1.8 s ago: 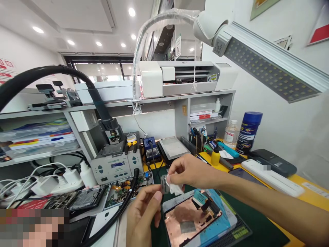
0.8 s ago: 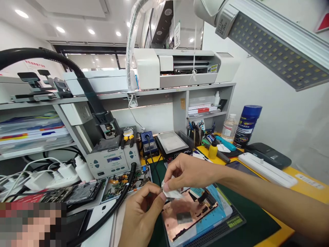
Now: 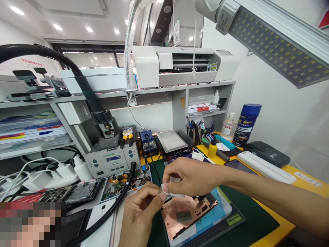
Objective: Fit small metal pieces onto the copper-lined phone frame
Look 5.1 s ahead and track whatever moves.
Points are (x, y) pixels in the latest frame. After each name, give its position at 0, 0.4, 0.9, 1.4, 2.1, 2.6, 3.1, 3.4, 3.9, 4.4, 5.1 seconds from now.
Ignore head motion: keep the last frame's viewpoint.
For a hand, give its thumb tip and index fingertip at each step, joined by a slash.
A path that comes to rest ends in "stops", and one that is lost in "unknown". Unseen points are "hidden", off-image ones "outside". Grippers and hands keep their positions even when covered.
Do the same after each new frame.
metal razor blade: (166, 195) (166, 193) (166, 189) (167, 192) (160, 189) (165, 196) (163, 187) (167, 196) (173, 207) (161, 202) (164, 199)
small white wiping cloth: (170, 191) (172, 191) (177, 179) (173, 189) (170, 191) (167, 191) (170, 190) (178, 199) (186, 207) (183, 179) (172, 189)
left hand: (166, 191)/(164, 204) (165, 191)/(164, 203) (166, 188)/(164, 199) (167, 193)/(166, 198) (168, 193)/(165, 206) (168, 201)/(164, 212) (169, 194)/(164, 210) (174, 206)/(165, 219) (176, 221)/(169, 232) (163, 212)/(152, 222) (166, 210)/(157, 220)
right hand: (168, 191)/(170, 194) (176, 189)/(177, 193) (171, 180)/(173, 181) (173, 188)/(174, 192) (165, 194)/(166, 194) (164, 194)/(163, 193) (163, 191)/(169, 193) (171, 196)/(179, 197) (178, 210)/(184, 206) (179, 182)/(183, 183) (170, 198)/(177, 199)

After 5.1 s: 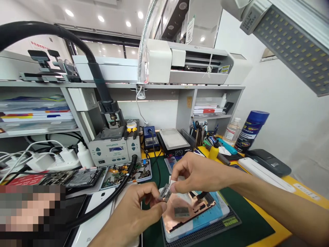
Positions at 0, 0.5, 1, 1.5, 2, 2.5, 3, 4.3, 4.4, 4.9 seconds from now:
metal razor blade: (166, 193) (167, 195) (164, 186) (162, 181) (173, 170) (180, 177) (177, 172) (176, 170) stops
small white wiping cloth: (175, 184) (177, 190) (175, 166) (174, 183) (182, 172) (183, 175) (187, 165) (185, 174) (185, 174) (189, 169)
left hand: (167, 202)/(157, 212) (159, 186)/(163, 191) (161, 186)/(155, 198) (160, 184)/(156, 197) (178, 172)/(170, 183) (179, 177)/(173, 188) (181, 172)/(176, 184) (180, 170)/(176, 180) (178, 170)/(175, 180) (180, 166)/(175, 177)
right hand: (173, 191)/(179, 193) (191, 207)/(180, 199) (176, 169)/(173, 173) (170, 180)/(174, 188) (177, 170)/(180, 174) (187, 171)/(189, 175) (186, 162)/(186, 169) (182, 169)/(181, 176) (181, 169)/(181, 175) (186, 164)/(186, 169)

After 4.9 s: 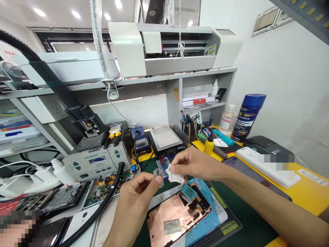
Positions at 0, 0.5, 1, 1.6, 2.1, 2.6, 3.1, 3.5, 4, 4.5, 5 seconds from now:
metal razor blade: (158, 177) (159, 177) (162, 176) (159, 182) (155, 187) (155, 190) (152, 195) (153, 195) (152, 194) (151, 194) (152, 190)
small white wiping cloth: (175, 176) (175, 178) (176, 186) (198, 171) stops
small yellow needle-tip bottle: (209, 147) (209, 147) (209, 147) (209, 147) (209, 147) (201, 151) (180, 173) (179, 171) (178, 171) (179, 169) (206, 141)
left hand: (162, 176)/(158, 189) (162, 176)/(161, 186) (165, 177)/(165, 180) (160, 176)/(157, 178) (158, 178)/(155, 182) (156, 179)/(154, 190) (154, 182)/(154, 193) (154, 183)/(154, 193) (153, 182)/(153, 193) (154, 184)/(152, 194) (154, 181)/(151, 188)
right hand: (170, 172)/(173, 177) (169, 173)/(169, 177) (168, 185)/(171, 186) (203, 172)/(195, 170) (213, 146)/(222, 139) (200, 156)/(200, 149) (188, 176)/(174, 168) (185, 174)/(174, 166) (185, 172)/(173, 165) (185, 173)/(173, 164) (202, 143)/(207, 144)

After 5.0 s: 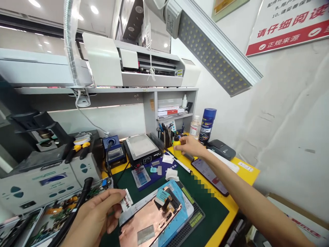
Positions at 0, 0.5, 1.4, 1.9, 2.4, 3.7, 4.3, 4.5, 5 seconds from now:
metal razor blade: (126, 200) (126, 200) (125, 199) (124, 198) (128, 193) (125, 187) (127, 189) (128, 191) (126, 188)
small white wiping cloth: (172, 175) (172, 175) (133, 198) (133, 202) (136, 194) (135, 196) (137, 187) (137, 193) (136, 187)
left hand: (127, 189)/(125, 198) (128, 189)/(126, 196) (126, 185)/(125, 196) (127, 184)/(127, 195) (124, 186)/(124, 191) (120, 186)/(120, 195) (121, 186)/(121, 198) (126, 187)/(126, 199) (124, 189)/(122, 197)
right hand: (174, 148)/(178, 149) (179, 150)/(181, 148) (133, 194)/(138, 192) (125, 202)/(133, 198) (130, 188)/(138, 193) (125, 194)/(139, 192) (137, 179)/(136, 190) (133, 190)/(137, 198) (133, 177)/(138, 186)

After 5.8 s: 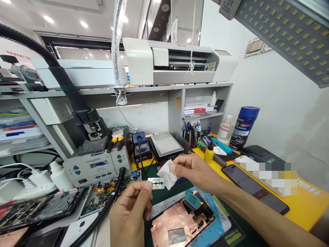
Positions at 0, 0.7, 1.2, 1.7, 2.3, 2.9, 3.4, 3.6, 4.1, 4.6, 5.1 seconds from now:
metal razor blade: (156, 183) (164, 189) (161, 200) (163, 209) (161, 178) (163, 184) (157, 186) (160, 187) (164, 199) (159, 197) (164, 203)
small white wiping cloth: (168, 174) (171, 193) (180, 198) (171, 211) (165, 181) (169, 192) (171, 177) (169, 183) (174, 194) (171, 191) (174, 207)
left hand: (152, 183)/(151, 194) (162, 186)/(161, 195) (162, 190)/(157, 208) (165, 198)/(160, 211) (162, 186)/(161, 198) (165, 191)/(163, 207) (157, 189)/(151, 206) (161, 192)/(154, 209) (160, 205)/(151, 220) (156, 200)/(147, 216) (161, 210)/(152, 224)
right hand: (169, 169)/(169, 177) (171, 189)/(176, 196) (183, 195)/(188, 202) (173, 208)/(173, 211) (165, 179)/(169, 189) (165, 196)/(175, 196) (177, 178)/(178, 184) (175, 181)/(175, 188) (176, 187)/(182, 193) (178, 191)/(178, 197) (172, 202)/(178, 208)

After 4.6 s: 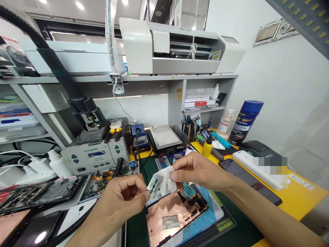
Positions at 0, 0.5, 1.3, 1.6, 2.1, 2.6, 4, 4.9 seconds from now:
metal razor blade: (154, 186) (158, 192) (153, 178) (157, 182) (152, 172) (157, 176) (155, 178) (156, 176)
small white wiping cloth: (166, 180) (169, 196) (160, 185) (164, 195) (162, 184) (164, 193) (160, 180) (163, 180)
left hand: (151, 189)/(141, 203) (156, 199)/(145, 210) (151, 183)/(144, 198) (154, 185)/(145, 202) (151, 178)/(146, 196) (157, 182)/(155, 198) (153, 176)/(150, 191) (156, 182)/(152, 200)
right hand: (172, 181)/(173, 186) (167, 192)/(173, 197) (162, 187)/(164, 193) (164, 186)/(171, 192) (166, 186)/(166, 191) (160, 186)/(169, 193) (162, 180)/(163, 185) (159, 181)/(166, 186)

